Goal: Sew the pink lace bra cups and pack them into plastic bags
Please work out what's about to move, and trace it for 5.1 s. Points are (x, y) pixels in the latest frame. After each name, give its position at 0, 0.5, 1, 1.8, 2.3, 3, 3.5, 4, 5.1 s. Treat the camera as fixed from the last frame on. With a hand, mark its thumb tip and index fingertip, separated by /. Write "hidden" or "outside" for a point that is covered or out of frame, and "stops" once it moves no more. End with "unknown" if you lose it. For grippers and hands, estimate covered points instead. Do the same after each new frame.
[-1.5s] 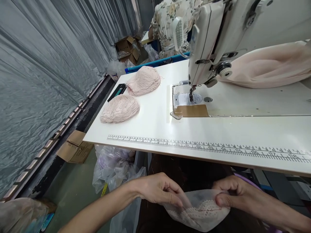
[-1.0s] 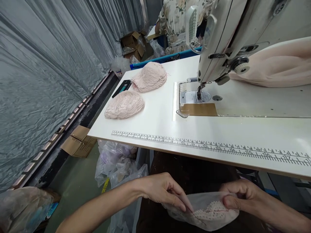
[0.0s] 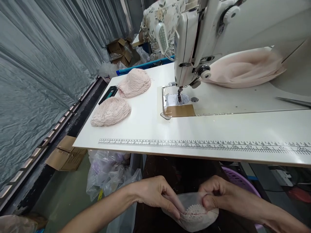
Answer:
pink lace bra cup with sheer mesh lining: (194, 212) (194, 214) (192, 214) (190, 215) (189, 211) (181, 206) (248, 197) hidden (226, 208)
pink lace piece with scalloped edge: hidden hidden hidden hidden hidden hidden hidden (255, 87) (262, 89)
left hand: (184, 223)/(187, 213) (186, 219)/(188, 212) (181, 217)/(184, 210) (182, 221)/(186, 214) (185, 214)/(189, 208) (178, 206)/(181, 197) unknown
right hand: (199, 204)/(204, 215) (208, 220)/(207, 222) (203, 213)/(213, 220) (201, 214)/(203, 221) (198, 207)/(200, 213) (193, 199)/(198, 202) unknown

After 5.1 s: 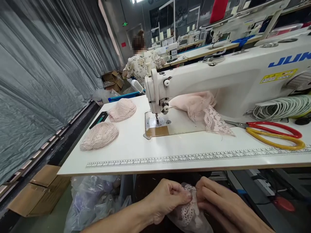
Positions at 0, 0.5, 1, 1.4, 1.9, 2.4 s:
pink lace bra cup with sheer mesh lining: (190, 212) (189, 200) (195, 210) (195, 214) (199, 201) (174, 137)
left hand: (200, 194)/(187, 202) (197, 186)/(187, 195) (205, 192)/(192, 203) (203, 196)/(191, 206) (201, 208)/(191, 213) (156, 143)/(155, 149)

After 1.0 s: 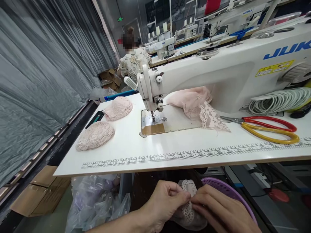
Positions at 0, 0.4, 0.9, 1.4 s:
pink lace bra cup with sheer mesh lining: (189, 207) (188, 211) (192, 199) (168, 135)
left hand: (197, 190)/(186, 201) (196, 193)/(185, 203) (193, 205)/(185, 210) (150, 142)/(149, 148)
right hand: (198, 204)/(192, 207) (199, 204)/(200, 217) unknown

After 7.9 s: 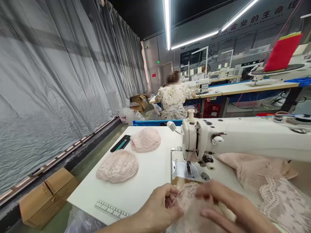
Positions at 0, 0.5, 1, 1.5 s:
pink lace bra cup with sheer mesh lining: (194, 210) outside hidden hidden
left hand: (184, 213)/(182, 196) outside unknown
right hand: (199, 210)/(193, 200) outside unknown

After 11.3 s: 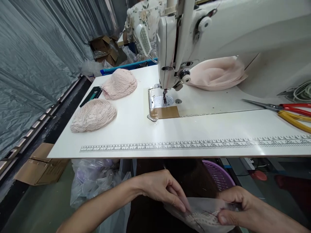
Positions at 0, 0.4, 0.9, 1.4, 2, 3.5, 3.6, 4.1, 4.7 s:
pink lace bra cup with sheer mesh lining: (202, 216) (198, 213) (194, 214) (192, 212) (192, 212) (184, 217) (184, 218) (185, 218) (183, 218)
left hand: (193, 214)/(194, 211) (190, 222)/(194, 212) (181, 222)/(183, 210) (190, 222)/(188, 211) outside/(195, 217) (186, 217)/(184, 216) (184, 216)/(183, 216) (175, 225)/(177, 219) (170, 221)/(175, 218)
right hand: (214, 219)/(217, 223) (209, 218)/(212, 224) (205, 220)/(209, 224) (200, 219)/(210, 221) (201, 217)/(205, 222) (188, 218)/(197, 225) (190, 220)/(200, 227) (196, 224)/(197, 224) (193, 221)/(201, 228)

